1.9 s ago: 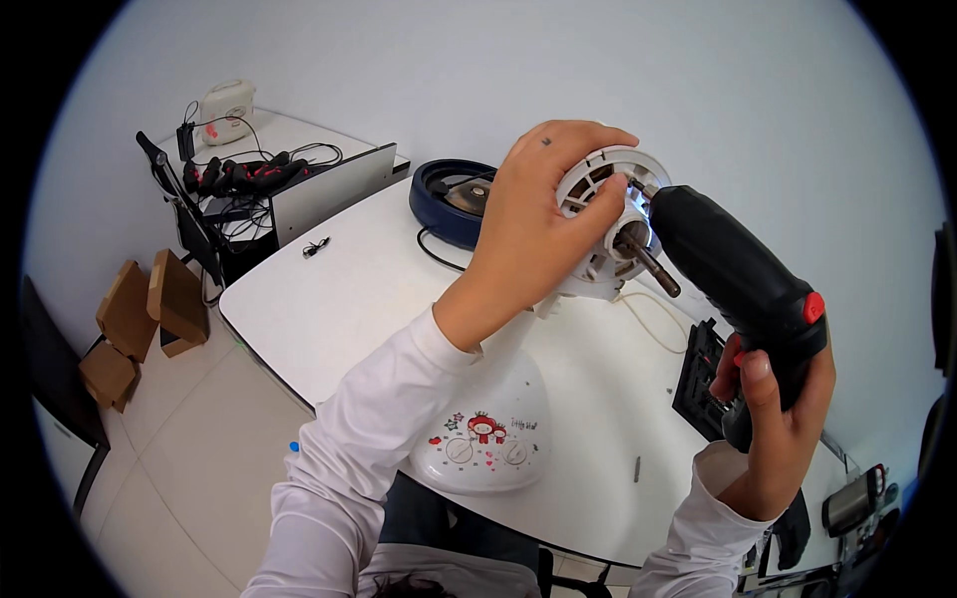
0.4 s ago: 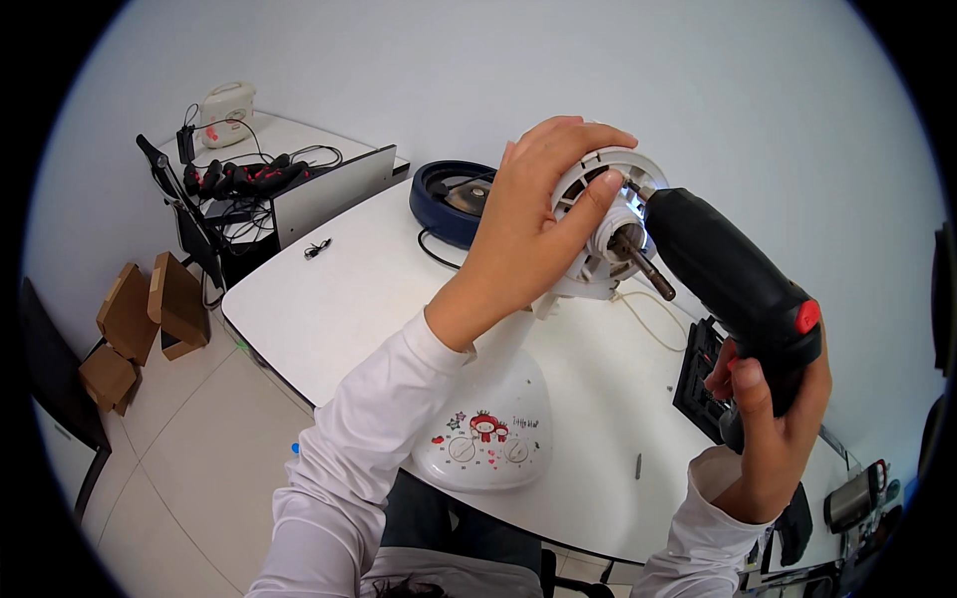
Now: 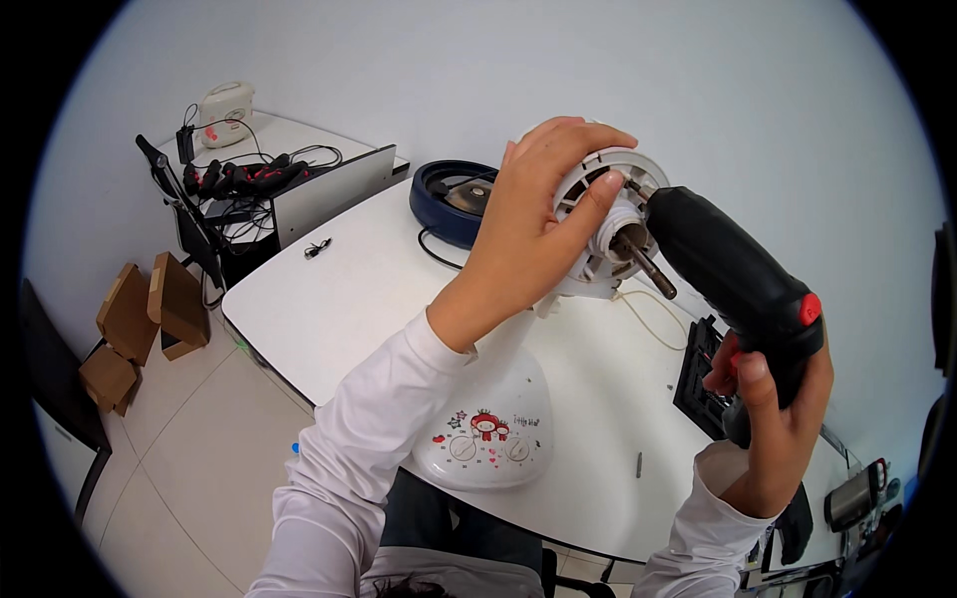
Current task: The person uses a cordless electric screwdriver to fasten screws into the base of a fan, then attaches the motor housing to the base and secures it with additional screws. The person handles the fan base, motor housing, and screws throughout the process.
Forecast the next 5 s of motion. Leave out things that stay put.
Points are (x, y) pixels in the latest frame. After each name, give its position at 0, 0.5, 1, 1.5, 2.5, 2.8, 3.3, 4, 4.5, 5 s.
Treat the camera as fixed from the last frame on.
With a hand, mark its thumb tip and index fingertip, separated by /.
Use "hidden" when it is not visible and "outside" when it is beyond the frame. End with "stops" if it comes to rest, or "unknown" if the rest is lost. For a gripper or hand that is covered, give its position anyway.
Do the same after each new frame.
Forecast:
white desk fan with exposed motor housing: (585, 269) (584, 268) (585, 267) (565, 261) (558, 258) (557, 260) (559, 261) (560, 262) (558, 265) (575, 258)
black and red cordless screwdriver: (739, 284) (735, 292) (737, 284) (737, 282) (733, 282) (734, 282) (725, 300) (723, 326) (736, 277) (693, 258)
left hand: (613, 178)/(623, 150) (612, 179)/(622, 150) (615, 178)/(622, 150) (598, 195)/(569, 107) (574, 216)/(550, 130) (571, 218)/(547, 130) (571, 220)/(545, 129) (563, 220)/(528, 129) (565, 222)/(530, 122) (556, 213)/(501, 134)
right hand: (738, 356)/(758, 290) (732, 361)/(759, 282) (738, 356)/(757, 283) (742, 356)/(760, 280) (732, 361)/(757, 279) (731, 365)/(761, 281) (709, 375)/(761, 294) (747, 399)/(752, 317) (774, 312)/(717, 276) (708, 294)/(678, 245)

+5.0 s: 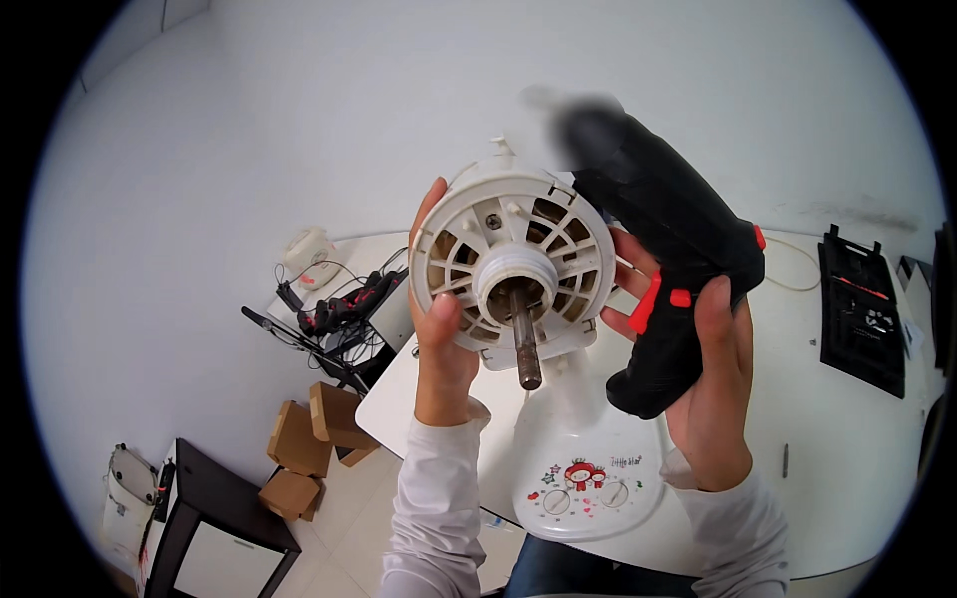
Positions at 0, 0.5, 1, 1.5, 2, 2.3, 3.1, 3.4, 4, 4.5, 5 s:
white desk fan with exposed motor housing: (517, 314) (517, 315) (527, 309) (538, 303) (523, 307) (516, 311) (517, 309) (520, 306) (527, 307) (521, 316) (529, 321)
black and red cordless screwdriver: (680, 224) (684, 221) (686, 212) (695, 204) (635, 217) (617, 204) (623, 222) (619, 222) (675, 134) (629, 169) (646, 188)
left hand: (453, 291)/(442, 210) (461, 303)/(439, 197) (459, 229)/(463, 155) (489, 220)/(506, 161) (487, 223)/(503, 161) (480, 229)/(497, 168) (480, 225)/(497, 163) (489, 219)/(502, 163) (475, 305)/(426, 203) (456, 300)/(418, 213) (458, 307)/(415, 215)
right hand: (712, 270)/(666, 212) (716, 289)/(668, 213) (712, 274)/(658, 215) (707, 268)/(651, 209) (665, 229)/(601, 226) (654, 215)/(585, 216) (652, 239)/(585, 242) (651, 246)/(587, 248) (764, 210)/(655, 157) (759, 247)/(647, 185) (760, 255)/(669, 187)

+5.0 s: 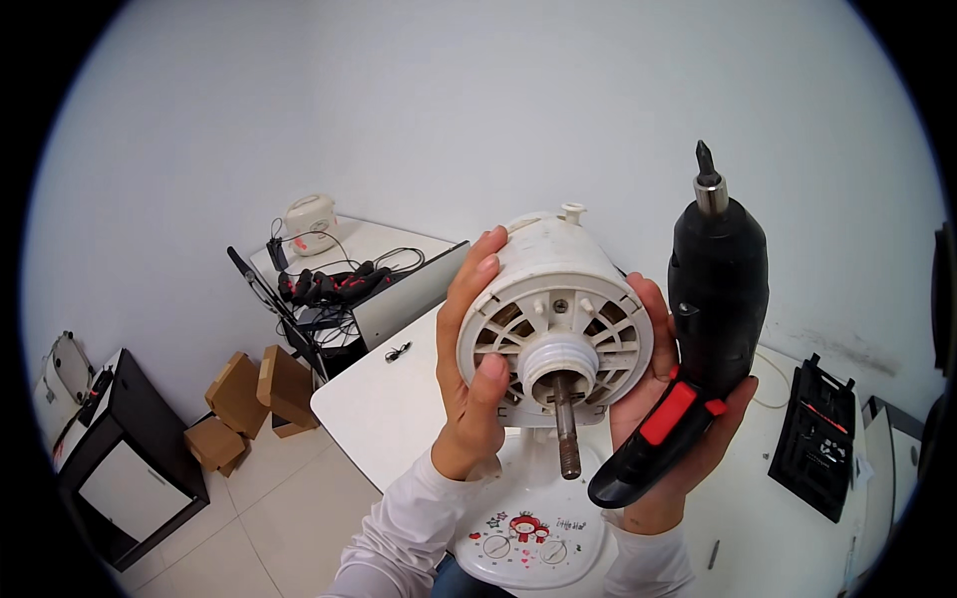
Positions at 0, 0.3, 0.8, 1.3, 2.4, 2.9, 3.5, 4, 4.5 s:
white desk fan with exposed motor housing: (550, 386) (558, 380) (549, 387) (536, 368) (531, 369) (561, 372) (555, 374) (554, 369) (558, 367)
black and red cordless screwdriver: (715, 324) (730, 322) (776, 313) (683, 472) (655, 493) stops
small metal screw: (766, 456) (766, 456) (766, 456) (766, 456) (764, 447) (741, 429) (626, 346) (612, 350) (618, 340)
left hand: (502, 361)/(473, 248) (504, 378)/(474, 262) (510, 420)/(464, 311) (489, 384)/(437, 319) (523, 393)/(448, 323) (553, 416)/(523, 343) (569, 404)/(565, 362) (573, 410)/(568, 367) (578, 407)/(563, 366)
right hand: (758, 382)/(700, 298) (769, 378)/(710, 294) (816, 356)/(764, 295) (666, 479)/(694, 451) (767, 453)/(769, 445) (766, 439)/(769, 433) (631, 368)/(647, 356) (617, 366)/(627, 347) (632, 354)/(640, 342)

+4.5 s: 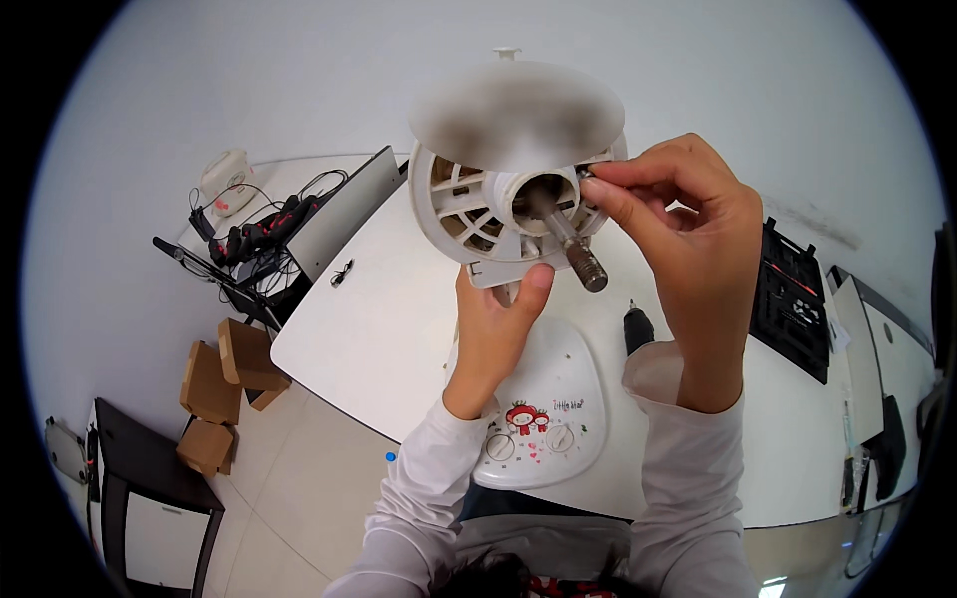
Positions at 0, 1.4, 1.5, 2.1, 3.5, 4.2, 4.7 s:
black and red cordless screwdriver: (639, 329) (639, 329) (639, 329) (639, 329) (639, 329) (754, 278) (732, 284)
left hand: (550, 268)/(521, 232) (554, 270)/(517, 230) (554, 271)/(517, 230) (552, 268)/(529, 234) (555, 253)/(538, 230) (553, 267)/(530, 243) (559, 266)/(533, 250)
right hand: (602, 192)/(609, 176) (598, 178)/(641, 132) (601, 174)/(641, 126) (599, 174)/(600, 122) (680, 390)/(697, 349) (747, 351)/(740, 294) (759, 411)/(739, 351)

